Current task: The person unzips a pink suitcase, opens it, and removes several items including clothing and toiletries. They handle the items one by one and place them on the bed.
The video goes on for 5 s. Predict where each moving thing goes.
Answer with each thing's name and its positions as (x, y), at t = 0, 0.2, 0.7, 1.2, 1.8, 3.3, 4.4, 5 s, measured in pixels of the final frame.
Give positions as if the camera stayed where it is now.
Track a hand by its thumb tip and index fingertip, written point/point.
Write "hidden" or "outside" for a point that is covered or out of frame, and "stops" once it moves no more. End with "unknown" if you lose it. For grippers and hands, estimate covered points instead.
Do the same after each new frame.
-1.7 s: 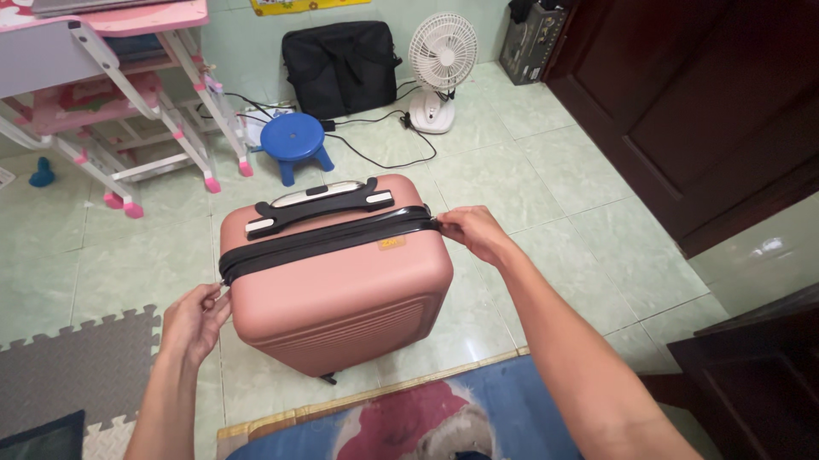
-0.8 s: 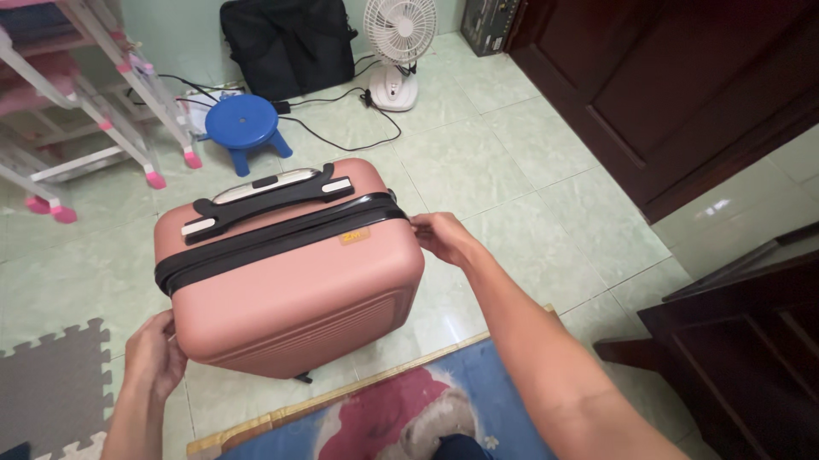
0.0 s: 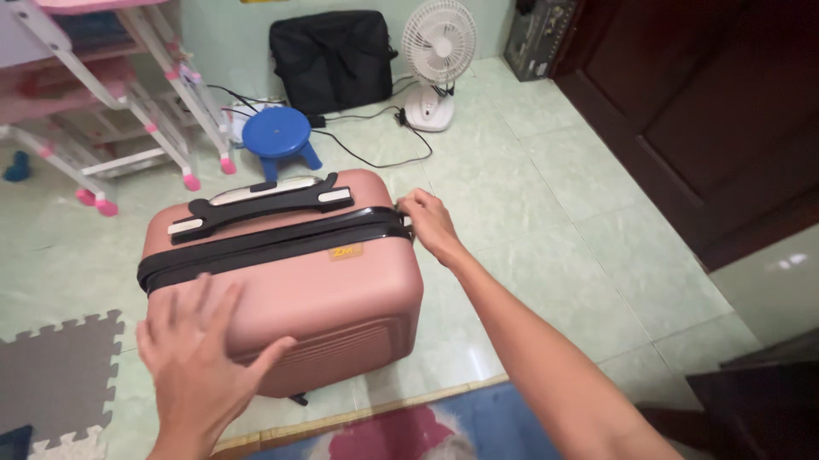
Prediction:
pink hard-shell suitcase: (284, 279) (277, 279) (289, 276) (296, 260) (357, 235) (360, 301) (362, 319) (359, 316)
left hand: (284, 344)/(236, 289) (297, 331)/(237, 281) (297, 336)/(223, 291) (259, 297)/(222, 269) (339, 234)/(282, 214) (466, 338)/(462, 281) (433, 376)/(459, 325) (444, 367)/(459, 337)
right hand: (401, 202)/(404, 214) (355, 182)/(361, 164) (359, 191)/(369, 178) (378, 236)/(416, 235) (439, 196)/(432, 199) (486, 315)/(465, 323) (474, 384)/(475, 374) (467, 377)/(470, 375)

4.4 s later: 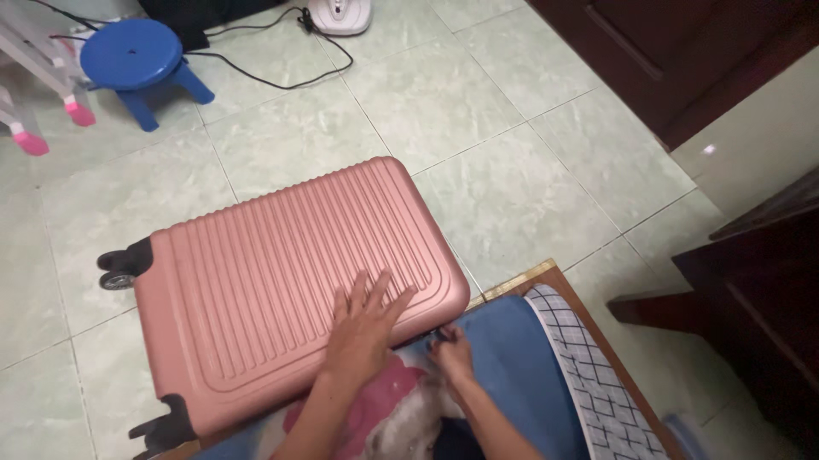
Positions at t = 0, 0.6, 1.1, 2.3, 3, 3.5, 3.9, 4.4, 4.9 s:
pink hard-shell suitcase: (297, 294) (294, 289) (289, 282) (305, 288) (333, 268) (329, 269) (318, 282) (318, 276) (327, 273)
left hand: (391, 350)/(413, 286) (402, 336)/(415, 299) (414, 337)/(416, 305) (392, 350)/(395, 327) (317, 389)/(318, 384) (312, 388)/(316, 387) (309, 398)/(306, 396) (228, 427)/(227, 420) (218, 418)/(216, 412)
right hand: (440, 336)/(440, 324) (432, 332)/(434, 328) (431, 330)/(437, 328) (333, 393)/(340, 384) (314, 402)/(313, 390) (310, 408)/(300, 402) (260, 411)/(242, 390) (270, 407)/(250, 387) (253, 419)/(227, 385)

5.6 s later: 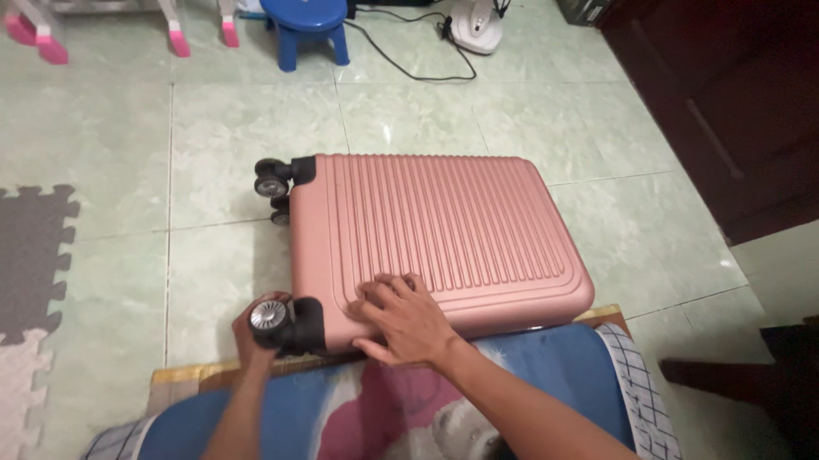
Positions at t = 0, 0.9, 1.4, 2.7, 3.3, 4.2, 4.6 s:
pink hard-shell suitcase: (429, 249) (422, 238) (419, 239) (407, 241) (407, 241) (404, 218) (398, 222)
left hand: (279, 302)/(282, 297) (275, 268)/(283, 263) (272, 215)/(274, 213) (377, 221)/(372, 200) (483, 217)/(467, 182) (462, 219)/(456, 174) (469, 243)/(461, 195)
right hand: (356, 346)/(353, 307) (278, 268)/(279, 252) (272, 237)/(279, 226) (389, 205)/(388, 187) (514, 198)/(515, 186) (503, 226)/(491, 225) (515, 189)/(491, 206)

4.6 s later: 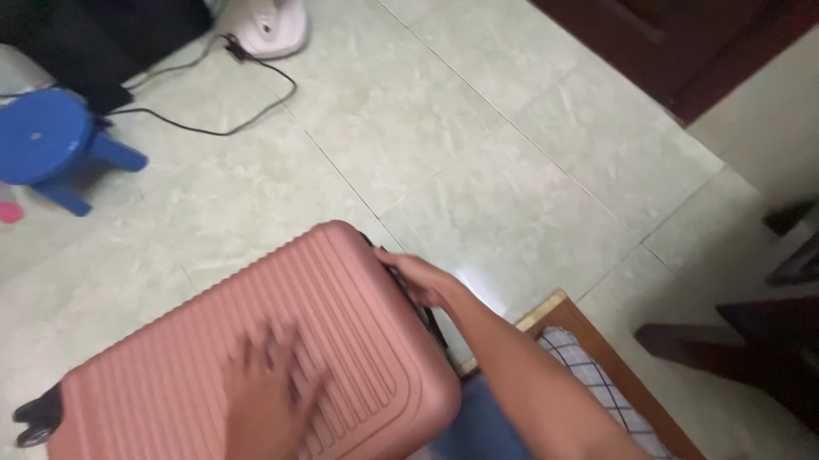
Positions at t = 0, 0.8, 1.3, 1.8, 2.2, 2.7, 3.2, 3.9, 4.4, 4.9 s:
pink hard-shell suitcase: (262, 364) (257, 420) (244, 417) (225, 416) (226, 419) (248, 405) (241, 396) (247, 352) (245, 336) (240, 346)
left hand: (327, 381)/(291, 330) outside outside outside/(218, 443) outside/(202, 417) outside/(209, 428) outside (75, 344)/(74, 266) (46, 269)/(57, 223) (56, 266)/(61, 222)
right hand: (377, 253)/(372, 271) (431, 316)/(399, 351) (436, 350)/(424, 347) (382, 336)/(375, 334) (395, 343)/(330, 346) (359, 345)/(302, 348) (323, 365)/(315, 340) (218, 295)/(312, 288) (275, 287)/(283, 281) (312, 359)/(322, 335)

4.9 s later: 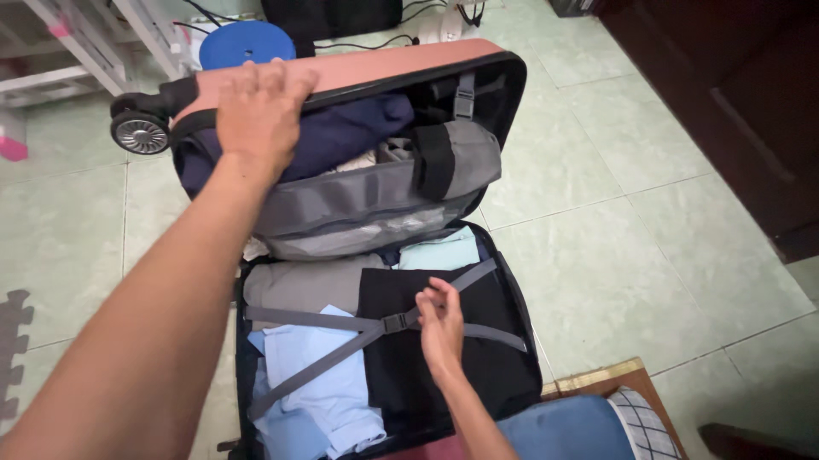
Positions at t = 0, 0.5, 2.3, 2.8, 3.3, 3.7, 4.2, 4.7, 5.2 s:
pink hard-shell suitcase: (358, 253) (339, 239) (329, 275) (352, 303) (353, 293) (364, 297) (344, 299) stops
right hand: (419, 289)/(430, 276) (420, 340)/(453, 329) (499, 295)/(525, 260) (523, 291)/(546, 279) (538, 295)/(558, 298) (551, 301)/(571, 293) (412, 298)/(416, 261) (373, 349)/(370, 303) (372, 358)/(366, 313)

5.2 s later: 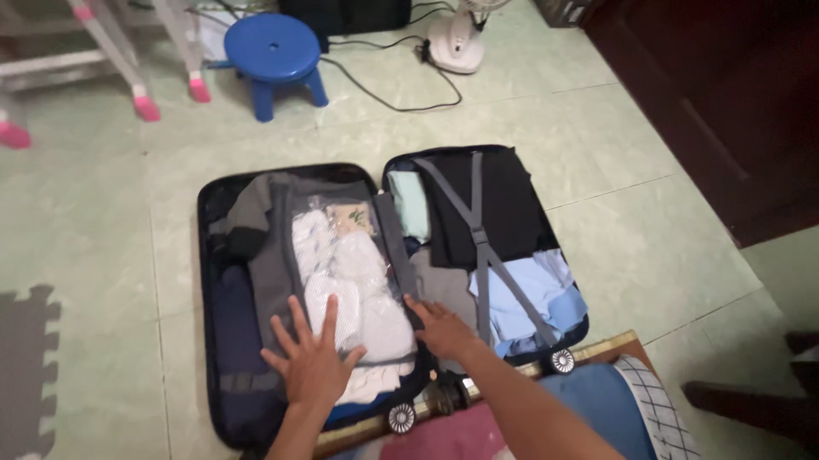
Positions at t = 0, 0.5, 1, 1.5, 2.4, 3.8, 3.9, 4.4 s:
left hand: (365, 351)/(333, 298) (372, 343)/(341, 297) (380, 326)/(352, 279) (377, 330)/(347, 283) (474, 238)/(472, 245) (480, 250)/(477, 251) stops
right hand: (417, 337)/(408, 298) (420, 333)/(411, 292) (445, 305)/(438, 273) (466, 306)/(460, 288) (483, 232)/(474, 232) (478, 238)/(481, 242) stops

